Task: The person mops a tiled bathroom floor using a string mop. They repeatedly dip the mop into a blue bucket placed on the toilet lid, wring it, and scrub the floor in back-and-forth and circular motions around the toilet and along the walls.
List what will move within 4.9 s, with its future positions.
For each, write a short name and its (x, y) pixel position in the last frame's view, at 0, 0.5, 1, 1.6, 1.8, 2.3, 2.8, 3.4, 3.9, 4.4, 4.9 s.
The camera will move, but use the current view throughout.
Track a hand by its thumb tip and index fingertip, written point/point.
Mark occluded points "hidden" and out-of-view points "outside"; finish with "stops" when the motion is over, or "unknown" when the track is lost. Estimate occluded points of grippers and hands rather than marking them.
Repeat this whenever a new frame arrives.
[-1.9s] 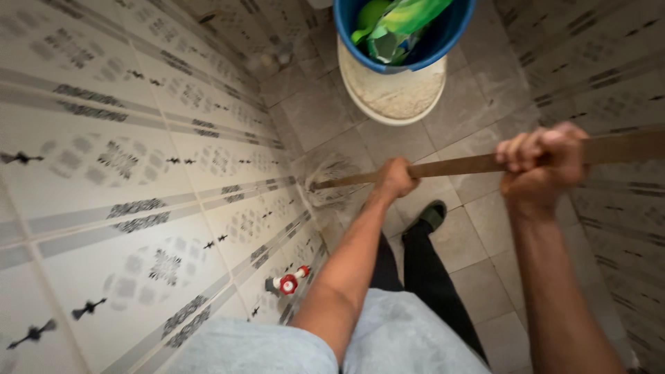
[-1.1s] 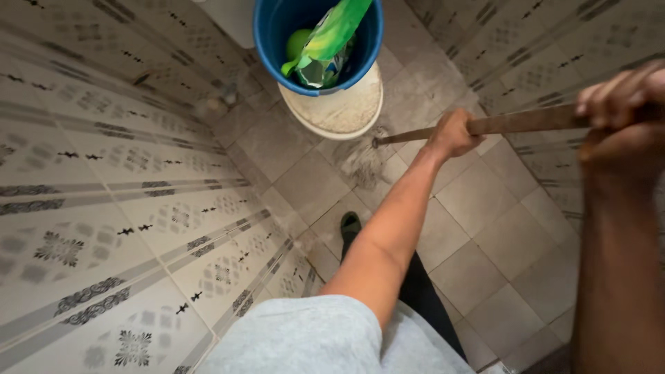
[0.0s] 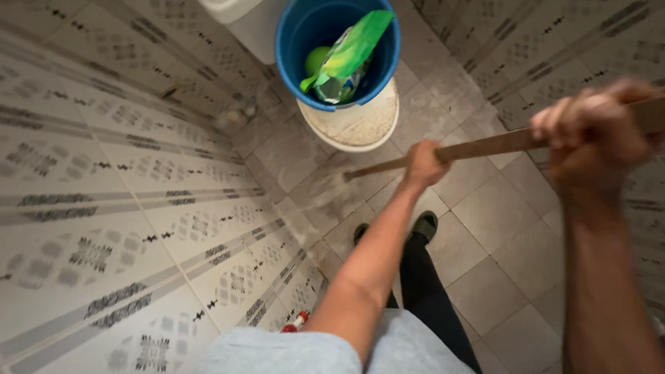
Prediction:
string mop with wooden handle: (449, 154) (499, 124) (432, 164) (448, 181) (517, 157) (617, 100) (539, 125) (607, 51) (612, 44) (645, 7) outside
left hand: (449, 157)/(446, 163) (503, 134)/(496, 132) (436, 176)/(427, 171) (436, 189)/(429, 188) (500, 169)/(491, 169) (603, 116)/(594, 108) (507, 144)/(495, 146) (571, 92)/(561, 91) (576, 83)/(567, 83) (592, 55)/(577, 58) (636, 97)/(629, 90)
right hand: (594, 96)/(590, 136) (640, 74)/(641, 107) (561, 94)/(555, 139) (575, 116)/(574, 153) outside outside outside outside outside outside outside

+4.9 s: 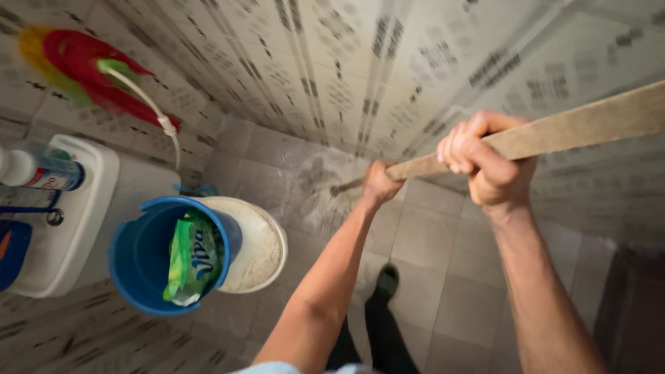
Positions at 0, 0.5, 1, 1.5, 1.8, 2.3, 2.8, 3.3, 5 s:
string mop with wooden handle: (402, 170) (501, 198) (463, 221) (430, 224) (497, 236) (562, 262) (483, 241) (519, 262) (553, 306)
left hand: (406, 177)/(401, 171) (492, 202)/(481, 200) (458, 223)/(449, 217) (418, 223)/(413, 220) (475, 230)/(473, 222) (551, 266)/(543, 260) (474, 244)/(469, 233) (511, 264)/(503, 260) (549, 314)/(541, 308)
right hand: (463, 137)/(480, 165) (609, 192)/(610, 219) (602, 225)/(594, 252) (559, 226)/(557, 250) outside outside outside/(647, 308) outside unknown

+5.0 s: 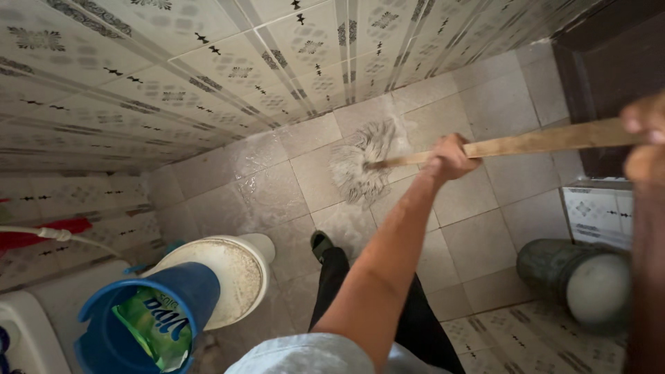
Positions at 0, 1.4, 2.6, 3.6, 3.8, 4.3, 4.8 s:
string mop with wooden handle: (478, 150) (473, 159) (509, 172) (453, 202) (512, 195) (472, 209) (430, 229)
left hand: (476, 160)/(472, 158) (455, 168)/(445, 160) (489, 179)/(482, 176) (435, 207)/(425, 195) (491, 198)/(482, 192) (453, 213)/(444, 201) (418, 233)/(413, 226)

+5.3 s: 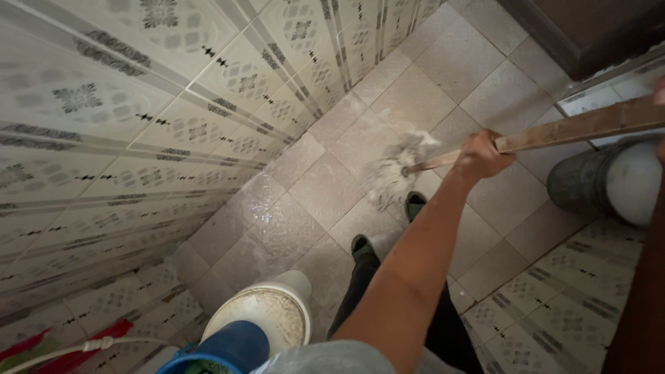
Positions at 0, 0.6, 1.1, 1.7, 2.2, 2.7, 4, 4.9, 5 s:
string mop with wooden handle: (509, 143) (430, 196) (487, 161) (514, 187) (458, 246) (565, 197) (540, 245) (479, 301) (499, 299)
left hand: (509, 156)/(498, 146) (435, 198)/(420, 191) (485, 171)/(473, 167) (503, 196)/(491, 191) (451, 246)/(435, 237) (562, 204)/(547, 195) (532, 247)/(520, 238) (463, 283)/(450, 274) (479, 279)/(469, 271)
right hand: (659, 75)/(647, 105) (566, 120)/(565, 158) (653, 64)/(650, 95) (658, 128)/(655, 150) (605, 202)/(605, 217) outside outside outside/(662, 336) outside

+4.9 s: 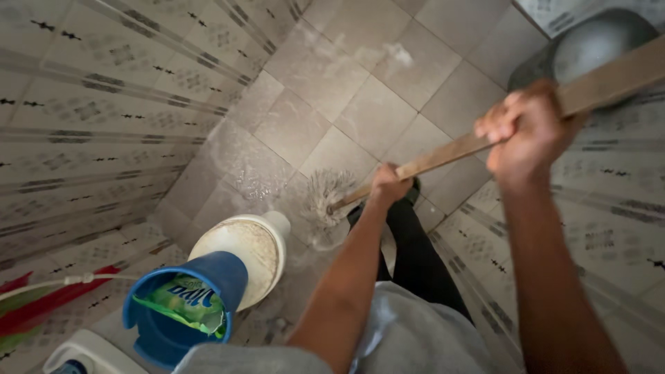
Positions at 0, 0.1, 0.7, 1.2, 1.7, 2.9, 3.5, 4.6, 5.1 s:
string mop with wooden handle: (410, 169) (429, 165) (495, 112) (433, 167) (502, 146) (450, 204) (455, 219) (495, 234) (414, 271)
left hand: (413, 175)/(402, 169) (428, 168)/(418, 162) (500, 120)/(487, 113) (430, 172)/(416, 162) (494, 155)/(480, 145) (448, 197)/(439, 188) (455, 215)/(448, 204) (492, 224)/(488, 219) (421, 256)/(413, 251)
right hand: (536, 91)/(527, 120) (582, 79)/(560, 105) outside/(641, 73) (592, 80)/(568, 114) (661, 103)/(630, 128) (637, 191)/(607, 222) (663, 250)/(622, 261) outside/(642, 308) (553, 316)/(535, 338)

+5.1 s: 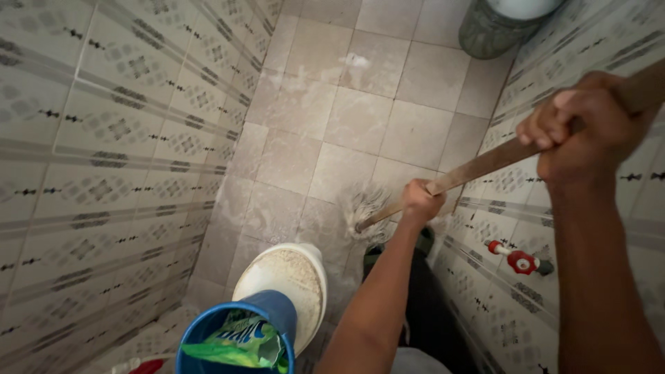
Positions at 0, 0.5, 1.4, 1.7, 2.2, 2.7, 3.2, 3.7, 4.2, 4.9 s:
string mop with wooden handle: (442, 184) (506, 135) (476, 198) (535, 171) (533, 170) (471, 209) (480, 136) (528, 146) (566, 170) (532, 174)
left hand: (447, 187)/(438, 190) (504, 139)/(496, 146) (461, 201)/(452, 203) (513, 172)/(505, 177) (511, 176)/(503, 174) (453, 209)/(446, 210) (465, 139)/(460, 146) (506, 147)/(498, 150) (554, 183)/(541, 181) (525, 176)/(513, 171)
right hand: (583, 92)/(581, 128) outside (648, 135)/(643, 172) outside outside (628, 143)/(629, 174) outside outside outside outside

